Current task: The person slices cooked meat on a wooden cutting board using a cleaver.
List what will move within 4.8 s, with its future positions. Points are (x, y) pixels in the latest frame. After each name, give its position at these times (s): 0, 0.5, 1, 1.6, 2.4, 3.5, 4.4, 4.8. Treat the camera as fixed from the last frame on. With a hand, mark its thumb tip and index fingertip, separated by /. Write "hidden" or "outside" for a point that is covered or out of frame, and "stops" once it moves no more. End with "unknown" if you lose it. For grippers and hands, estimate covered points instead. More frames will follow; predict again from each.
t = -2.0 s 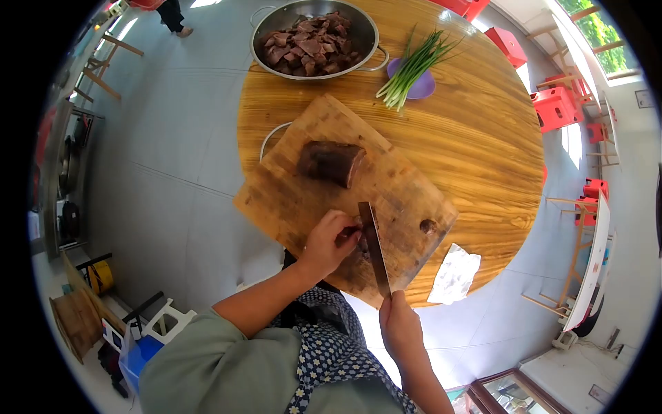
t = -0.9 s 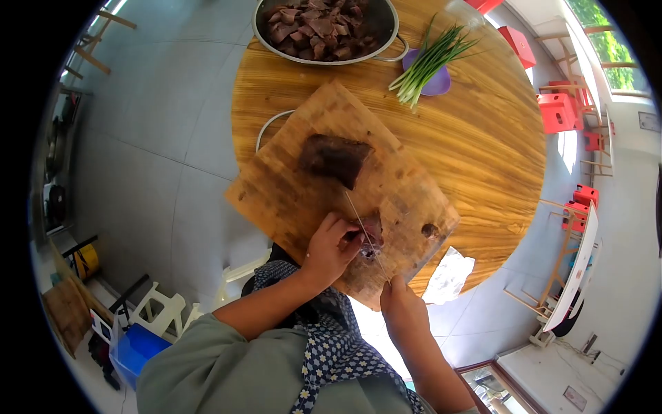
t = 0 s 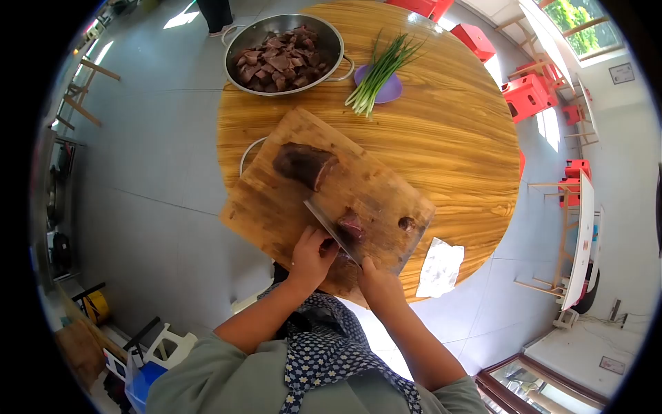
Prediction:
cleaver: (334, 233) (389, 253) (394, 258) (397, 258) (394, 259) (387, 261) (366, 262) (364, 267)
small chunk of cooked meat: (351, 228) (351, 228) (359, 237) (355, 225) (359, 262) (352, 260) stops
dark strip of meat trimming: (326, 246) (316, 236) (304, 224) stops
left hand: (337, 243)/(334, 238) (310, 222)/(310, 213) (352, 244)/(365, 235) (356, 234)/(351, 211) (361, 263)/(359, 250) (356, 255)/(351, 245) (356, 256)/(357, 249) (359, 257)/(361, 249)
right hand: (359, 269)/(367, 268) (388, 293)/(392, 297) (390, 295)/(393, 298) (397, 292)/(396, 295) (389, 297)/(392, 301) (386, 303)/(390, 307) (375, 309)/(379, 308) (376, 311)/(381, 309)

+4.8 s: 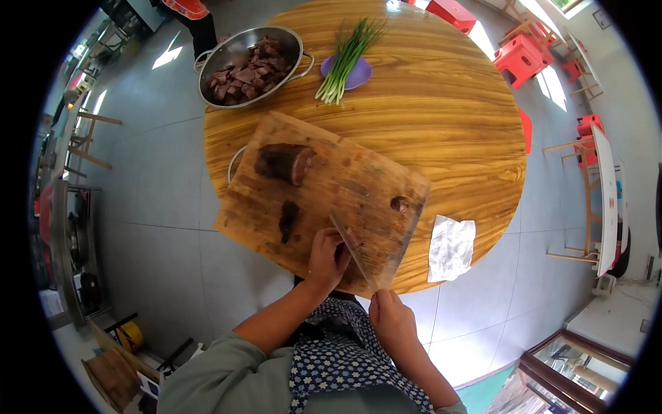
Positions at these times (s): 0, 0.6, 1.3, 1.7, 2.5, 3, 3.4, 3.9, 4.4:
cleaver: (354, 255) (365, 263) (335, 222) (353, 242) (362, 244) (349, 250) (368, 274) (353, 256) (335, 234)
right hand: (373, 300)/(379, 298) (385, 309)/(396, 312) (362, 264)/(371, 266) (375, 282)/(383, 283) (379, 291)/(389, 292) (372, 296)/(380, 294) (384, 320)/(392, 319) (379, 300)/(388, 301) (362, 280)/(371, 279)

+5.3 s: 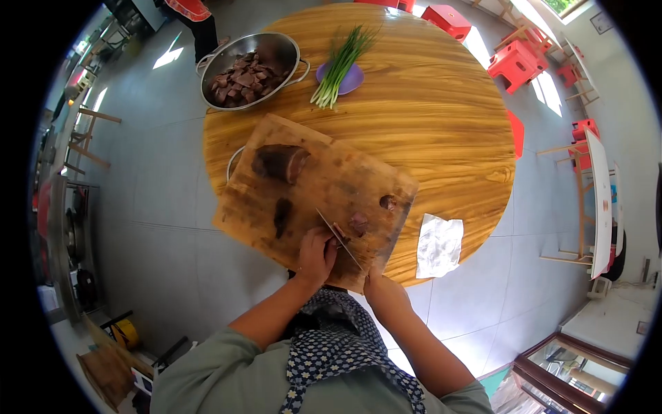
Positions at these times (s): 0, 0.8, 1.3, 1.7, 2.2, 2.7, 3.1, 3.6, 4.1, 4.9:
cleaver: (342, 242) (352, 227) (343, 243) (341, 245) (345, 249) (327, 221) (323, 216) (357, 207) (342, 243) (335, 240)
thin meat slice: (339, 232) (370, 216) stops
thin meat slice: hidden hidden hidden hidden hidden hidden (333, 225) (352, 226) (372, 226) (372, 226)
right hand: (367, 276)/(373, 275) (364, 266)/(372, 267) (361, 284)/(369, 283) (361, 285)/(368, 284) (369, 293)/(376, 295) (351, 266)/(359, 267) (345, 256)/(352, 255) (367, 251)/(374, 250) (357, 278)/(365, 281) (358, 284)/(365, 282)

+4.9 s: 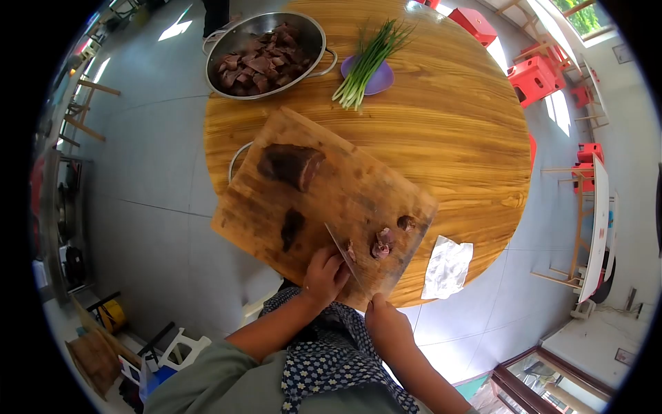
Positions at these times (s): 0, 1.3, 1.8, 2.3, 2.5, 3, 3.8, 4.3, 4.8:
cleaver: (348, 260) (359, 250) (361, 259) (355, 268) (362, 280) (352, 242) (367, 251) (371, 221) (350, 259)
thin meat slice: (351, 252) (377, 242) stops
thin meat slice: hidden hidden hidden hidden hidden hidden (355, 251) (363, 250) (371, 249)
right hand: (369, 308)/(375, 306) (367, 294)/(374, 294) (370, 305)/(376, 307) (369, 313)/(374, 311) (374, 324)/(380, 323) (366, 287)/(371, 285) (376, 299)/(382, 296) (378, 272)/(384, 273) (364, 308)/(370, 307)

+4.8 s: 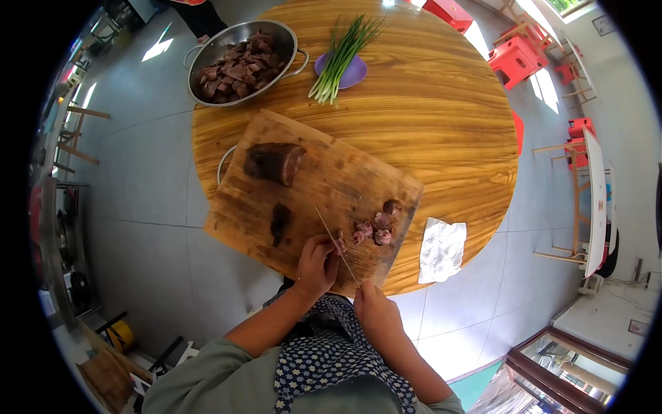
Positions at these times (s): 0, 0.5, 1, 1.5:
cleaver: (338, 246) (341, 254) (331, 239) (325, 227)
right hand: (357, 294)/(363, 293) (357, 299)/(365, 301) (351, 282)/(358, 282) (345, 269)/(353, 270)

